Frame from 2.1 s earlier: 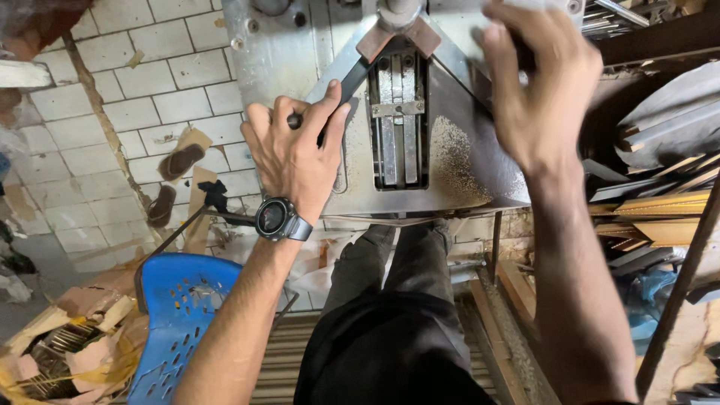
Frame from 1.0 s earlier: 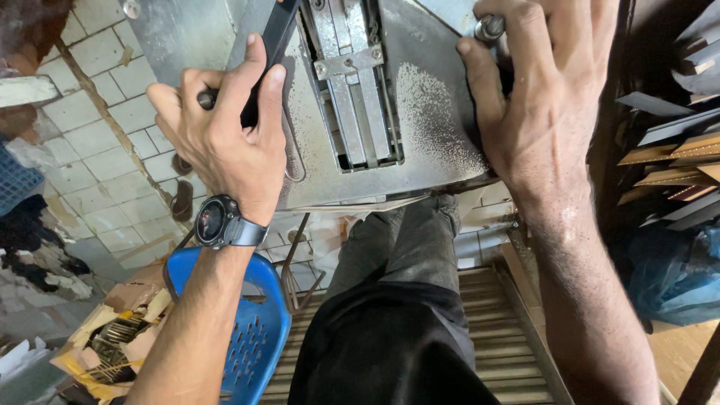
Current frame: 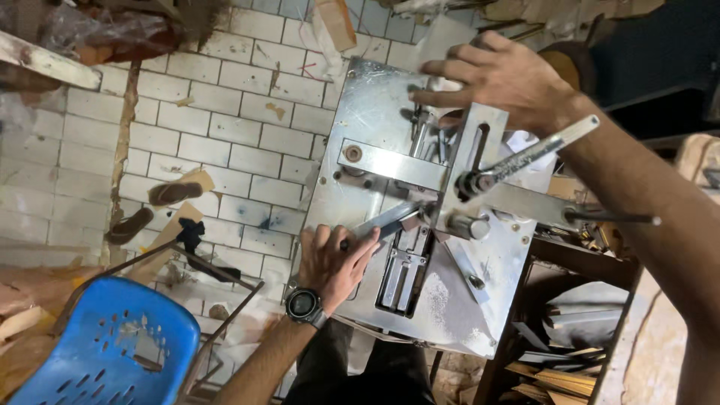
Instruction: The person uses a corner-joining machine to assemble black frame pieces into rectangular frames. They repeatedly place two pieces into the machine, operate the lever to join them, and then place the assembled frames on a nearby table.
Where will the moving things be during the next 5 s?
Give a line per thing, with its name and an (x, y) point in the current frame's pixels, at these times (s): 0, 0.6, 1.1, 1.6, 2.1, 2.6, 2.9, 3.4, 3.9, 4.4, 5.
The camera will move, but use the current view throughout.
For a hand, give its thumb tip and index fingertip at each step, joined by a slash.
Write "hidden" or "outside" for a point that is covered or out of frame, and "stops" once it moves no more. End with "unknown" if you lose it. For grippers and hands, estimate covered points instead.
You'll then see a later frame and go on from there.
short black frame strip: (377, 233) (386, 230) (389, 239) (382, 245) (393, 235) (395, 234) (396, 229) (401, 222) (409, 205) (399, 225) (389, 237)
left hand: (375, 246)/(380, 227) (374, 252)/(377, 234) (372, 256)/(377, 239) (370, 260)/(376, 242) (387, 249)/(389, 236) (389, 247)/(389, 237) (390, 243)/(390, 230) (389, 247)/(389, 231) (380, 232)/(382, 221) (386, 244)/(389, 231) (385, 250)/(384, 236)
right hand: (462, 128)/(420, 98) (429, 98)/(448, 74) unknown

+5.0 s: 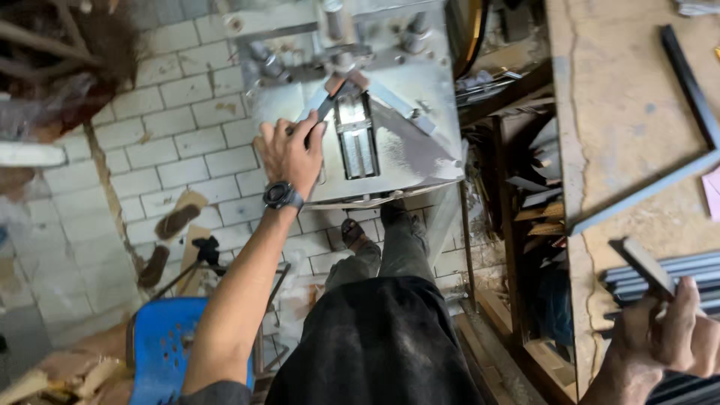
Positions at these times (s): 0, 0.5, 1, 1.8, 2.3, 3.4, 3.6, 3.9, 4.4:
short black frame strip: (318, 116) (320, 114) (316, 120) (295, 104) (337, 118) (311, 122) (312, 126) (312, 123) (318, 141)
long black frame strip: (658, 276) (466, 172) (397, 147) (346, 91) (389, 117) (385, 130) (387, 135) (388, 134) (395, 148)
left hand: (320, 129)/(314, 117) (320, 126)/(315, 114) (316, 130)/(310, 116) (292, 121)/(294, 107) (333, 142)/(335, 123) (310, 131)/(304, 117) (309, 142)/(304, 127) (312, 143)/(306, 126) (314, 169)/(306, 158)
right hand: (668, 286)/(685, 288) (453, 204)/(465, 199) (403, 151)/(395, 140) (353, 117)/(347, 101) (399, 144)/(397, 134) (378, 126)/(381, 112) (379, 134)/(381, 122) (380, 136)/(383, 125) (406, 164)/(416, 131)

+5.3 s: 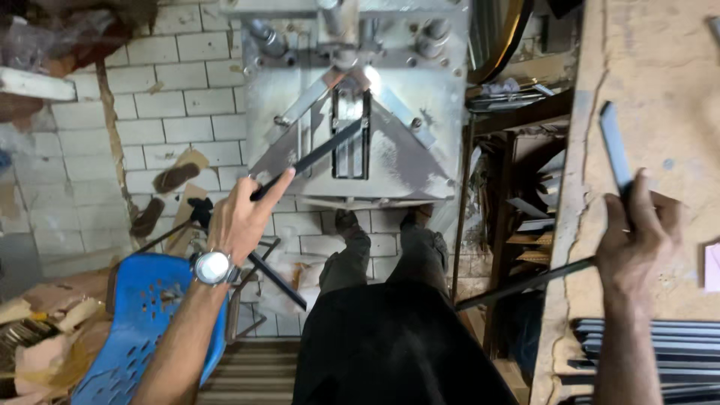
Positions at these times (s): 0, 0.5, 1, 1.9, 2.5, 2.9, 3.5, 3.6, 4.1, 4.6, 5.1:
short black frame strip: (276, 280) (270, 229) (272, 227) (274, 229) hidden hidden hidden hidden hidden hidden hidden
long black frame strip: (309, 160) (292, 109) (296, 107) (302, 111) hidden hidden hidden hidden hidden hidden hidden
black L-shaped half frame: (630, 231) (403, 166) (395, 182) (398, 180) hidden hidden hidden hidden hidden hidden hidden
black rectangular frame: hidden hidden hidden hidden (331, 190) (300, 208) (334, 199) (337, 187) (344, 174) stops
left hand: (254, 203)/(287, 172) (273, 142)/(280, 115) (298, 123)/(294, 104) (302, 125)/(299, 106) (278, 281)/(292, 274) (193, 222)/(195, 214) (336, 112)/(325, 108) (321, 121)/(312, 108) (310, 113)/(301, 88) (313, 111)/(290, 80) (310, 119)/(281, 90)
right hand: (599, 193)/(619, 171) (404, 141)/(385, 119) (391, 131)/(382, 111) (386, 131)/(376, 109) (365, 168)/(366, 137) (347, 219)/(357, 213) (380, 177)/(379, 155) (386, 156)/(382, 134) (393, 128)/(387, 109) (387, 125)/(386, 109) (388, 133)/(377, 111)

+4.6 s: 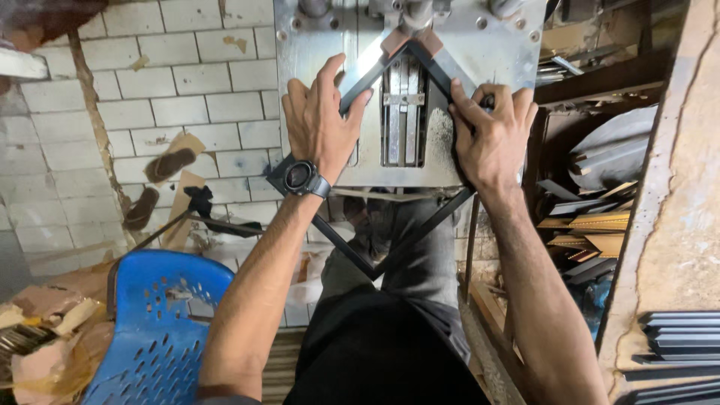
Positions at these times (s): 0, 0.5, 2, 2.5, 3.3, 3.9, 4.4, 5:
black rectangular frame: (388, 163) (387, 167) outside stops
short black frame strip: hidden hidden hidden hidden hidden outside (668, 285) (367, 117)
long black frame strip: hidden hidden hidden hidden hidden hidden (687, 393) (577, 239)
left hand: (367, 95)/(342, 57) (364, 105)/(331, 71) outside (690, 361)/(695, 355) outside outside (597, 279)/(594, 259) (348, 137)/(353, 112)
right hand: (457, 107)/(457, 86) (458, 116)/(448, 90) outside outside outside outside (671, 401)/(658, 366) (582, 248)/(590, 225)

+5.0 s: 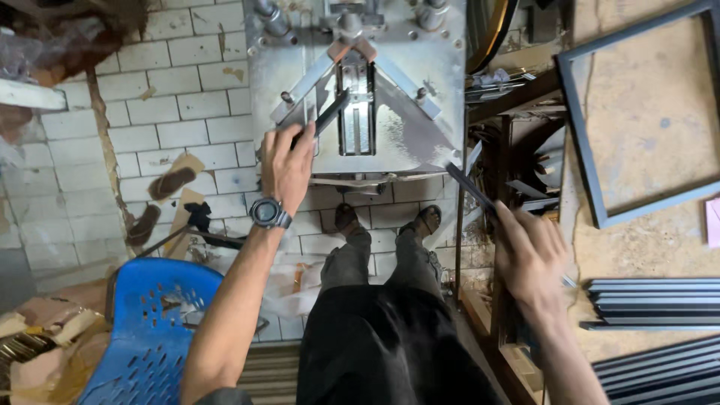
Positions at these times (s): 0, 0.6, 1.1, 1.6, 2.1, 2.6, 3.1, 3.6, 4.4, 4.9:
short black frame strip: (321, 121) (344, 96) (342, 101) (353, 99) (342, 92) (335, 83) (666, 51) (686, 59) stops
long black frame strip: (501, 219) (418, 105) (416, 111) (421, 106) (420, 107) (402, 99) (705, 180) outside stops
long black frame strip: hidden hidden hidden hidden hidden hidden hidden (690, 365) (689, 394) (678, 392)
left hand: (314, 142)/(315, 121) (337, 104)/(333, 84) (336, 105)/(331, 82) (341, 101)/(335, 86) (335, 99)/(332, 85) (327, 102)/(321, 88) (489, 228)/(494, 210) (664, 320)/(701, 315) (655, 317)/(671, 309) (640, 313)/(653, 307)
right hand: (510, 229)/(510, 207) (429, 116)/(417, 101) (423, 113)/(411, 99) (415, 109)/(410, 96) (414, 111)/(408, 94) (403, 111)/(411, 81) (669, 195)/(705, 181) (668, 347)/(663, 323) (680, 378)/(682, 396) (668, 381)/(680, 393)

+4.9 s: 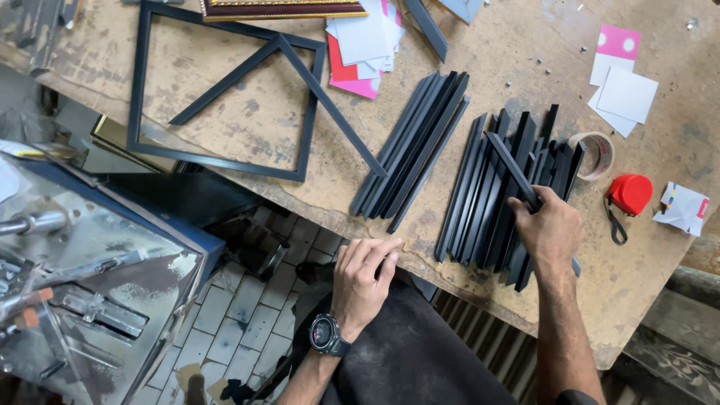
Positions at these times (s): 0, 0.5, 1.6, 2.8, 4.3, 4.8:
short black frame strip: (225, 82) (225, 82) hidden hidden (212, 80) (149, 297)
long black frame strip: (333, 107) (333, 107) hidden hidden (330, 113) (248, 342)
short black frame strip: hidden (321, 261) (94, 347) (84, 351) outside outside
long black frame strip: (529, 197) (334, 246) (147, 277) (138, 281) (155, 392) (102, 383)
left hand: (395, 255)/(396, 240) (335, 290)/(333, 267) (109, 352)/(87, 354) (97, 354)/(80, 355) outside outside/(98, 398)
right hand: (515, 201)/(533, 194) (343, 271)/(341, 255) (157, 276)/(142, 276) (139, 280)/(126, 282) (222, 68)/(208, 59) (180, 278)/(136, 292)

